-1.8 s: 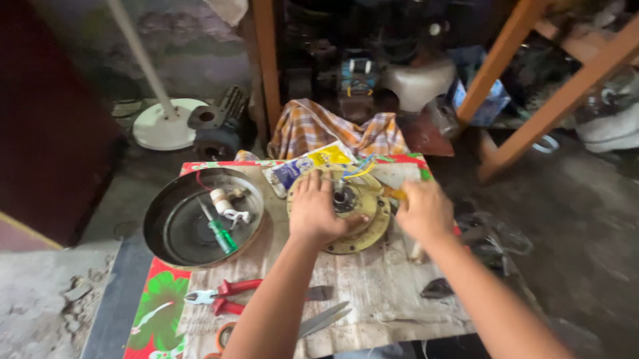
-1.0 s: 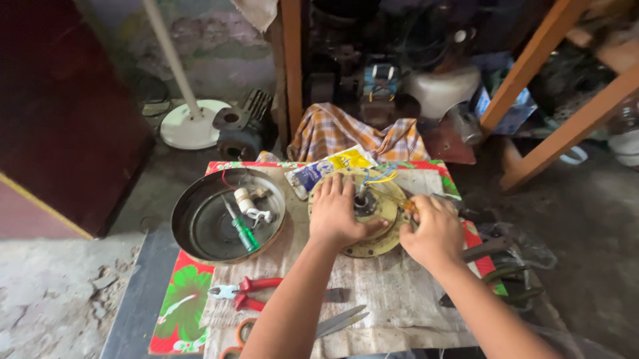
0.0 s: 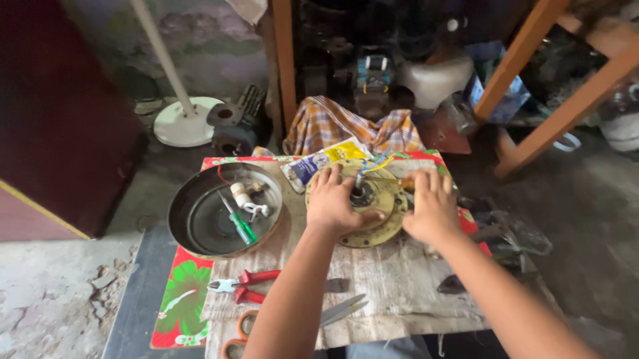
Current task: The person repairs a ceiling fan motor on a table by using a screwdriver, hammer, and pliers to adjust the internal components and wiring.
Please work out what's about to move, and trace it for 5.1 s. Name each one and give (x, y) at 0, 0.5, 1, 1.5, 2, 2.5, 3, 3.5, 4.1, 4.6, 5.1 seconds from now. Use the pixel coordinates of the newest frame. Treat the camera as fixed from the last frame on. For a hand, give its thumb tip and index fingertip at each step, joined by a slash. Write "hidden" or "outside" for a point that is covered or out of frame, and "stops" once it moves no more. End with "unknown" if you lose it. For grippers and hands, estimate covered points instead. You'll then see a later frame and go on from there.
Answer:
yellow-handled screwdriver: (403, 182) (364, 145) (403, 181) (358, 142) (393, 202) (362, 147) (400, 198) (360, 145) (400, 180) (381, 144) (289, 179)
left hand: (383, 218)/(353, 176) (378, 214)/(354, 172) (384, 217)/(353, 177) (380, 215)/(344, 167) (382, 213)/(343, 169) (379, 213)/(349, 167) (383, 209)/(350, 171) (379, 213)/(349, 171) (387, 221)/(343, 165) stops
right hand: (414, 210)/(413, 170) (380, 169)/(371, 135) (416, 208)/(413, 170) (369, 170)/(349, 146) (394, 230)/(402, 208) (374, 173)/(366, 138) (403, 226)/(411, 199) (371, 170)/(361, 137) (412, 201)/(408, 167) (401, 174)/(381, 141) (287, 190)/(289, 186)

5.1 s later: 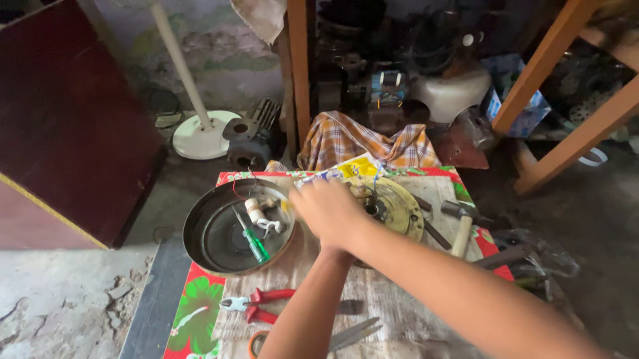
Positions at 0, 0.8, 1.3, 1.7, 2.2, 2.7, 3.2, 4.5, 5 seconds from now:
yellow-handled screwdriver: (305, 196) (305, 224) (427, 199) (302, 220) (429, 206) (403, 221) (372, 239) (407, 174) (422, 198)
left hand: (392, 230)/(358, 184) (357, 195)/(344, 181) (404, 234)/(363, 180) (370, 195)/(356, 185) (405, 235)/(368, 184) (395, 236)/(365, 191) (395, 232)/(366, 187) (400, 235)/(371, 187) (397, 226)/(371, 191)
right hand: (303, 207)/(304, 204) (325, 227)/(320, 220) (452, 202)/(453, 200) (305, 232)/(303, 231) (444, 213)/(451, 208) (355, 147)/(352, 132) (354, 277)/(352, 270) (403, 162)/(405, 166) (442, 185)/(458, 179)

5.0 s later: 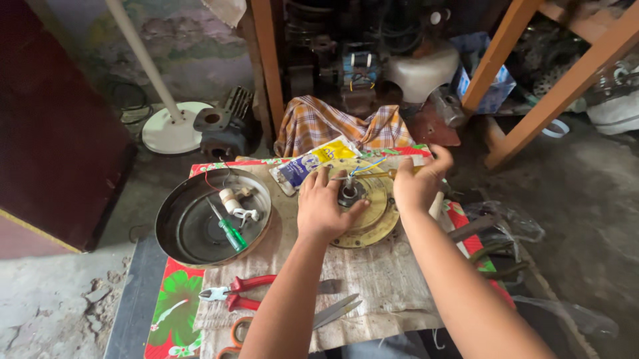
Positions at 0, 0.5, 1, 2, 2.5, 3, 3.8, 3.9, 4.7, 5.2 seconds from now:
yellow-handled screwdriver: (391, 174) (388, 168) (390, 170) (371, 158) (398, 186) (387, 163) (395, 178) (392, 166) (395, 192) (391, 162)
right hand: (409, 159)/(424, 152) (403, 154)/(403, 156) (405, 156)/(405, 161) (379, 136)/(386, 144) (417, 176)/(418, 191) (399, 146)/(401, 156) (412, 164)/(416, 178) (406, 150)/(403, 161) (416, 186)/(414, 199) (408, 144)/(406, 152)

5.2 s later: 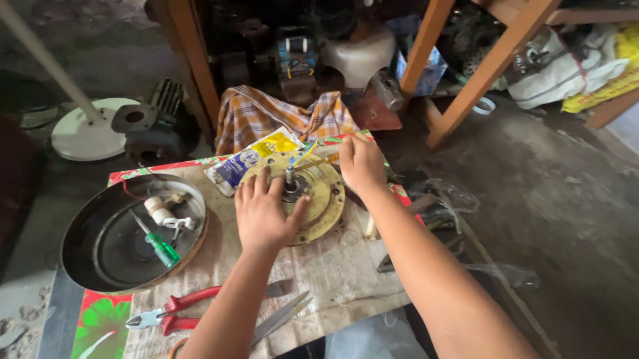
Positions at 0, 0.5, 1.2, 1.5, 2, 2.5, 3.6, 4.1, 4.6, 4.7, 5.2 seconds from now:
yellow-handled screwdriver: (332, 158) (339, 178) (339, 186) (337, 170) (330, 164) (318, 155) (301, 148) (333, 189) (308, 150) (304, 144) (269, 206)
left hand: (307, 199)/(279, 175) (307, 202)/(282, 173) (317, 202)/(282, 169) (316, 204)/(282, 173) (318, 203)/(280, 171) (321, 208)/(278, 174) (322, 207)/(276, 161) (318, 206)/(275, 168) (306, 209)/(277, 179) (317, 205)/(276, 167) (290, 189)/(281, 158)
right hand: (346, 139)/(346, 146) (360, 168)/(361, 179) (364, 181)/(363, 193) (356, 156)/(356, 162) (337, 154)/(341, 157) (327, 146)/(323, 141) (311, 149)/(300, 123) (354, 210)/(339, 182) (262, 121)/(261, 120) (295, 130)/(299, 129) (269, 234)/(253, 228)

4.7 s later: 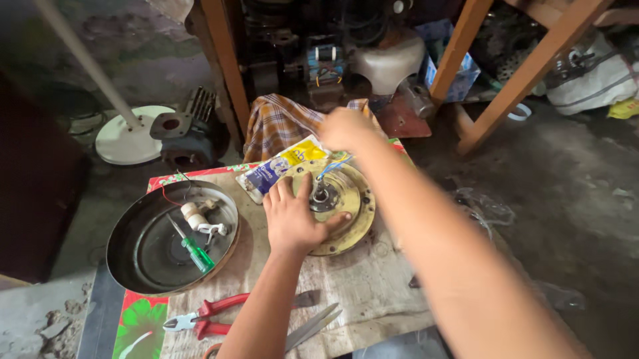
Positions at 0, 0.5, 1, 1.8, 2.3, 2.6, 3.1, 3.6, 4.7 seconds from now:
yellow-handled screwdriver: (332, 153) (301, 217) (374, 178) (379, 186) (304, 125) (382, 198) (367, 153) (369, 161) (374, 158)
left hand: (347, 215)/(306, 176) (319, 199)/(310, 167) (349, 213)/(305, 170) (346, 214)/(304, 172) (347, 218)/(308, 176) (343, 213)/(303, 174) stops
right hand: (324, 138)/(328, 137) (301, 245)/(285, 238) (390, 184)/(396, 169) (399, 195)/(412, 190) (285, 137)/(289, 139) (407, 209)/(420, 216) (397, 122)/(385, 132) (397, 133)/(384, 145) (406, 127)/(392, 142)

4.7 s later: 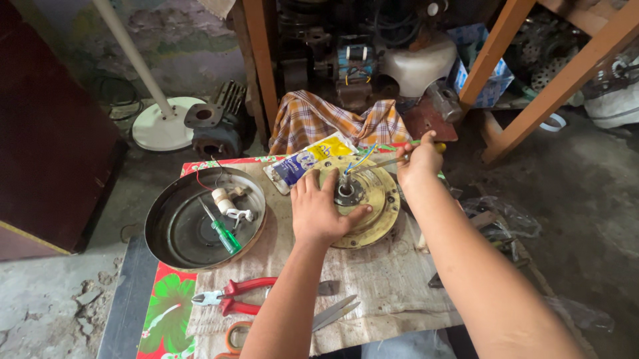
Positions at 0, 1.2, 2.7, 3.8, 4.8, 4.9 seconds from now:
yellow-handled screwdriver: (399, 159) (391, 147) (384, 175) (386, 172) (372, 196) (382, 172)
left hand: (369, 208)/(332, 169) (369, 208)/(331, 170) (370, 221)/(334, 172) (371, 234)/(334, 170) stops
right hand: (434, 130)/(418, 144) (409, 130)/(415, 120) (372, 187)/(384, 172) (379, 196)/(392, 176) (375, 203)/(386, 197) (388, 178)/(388, 163)

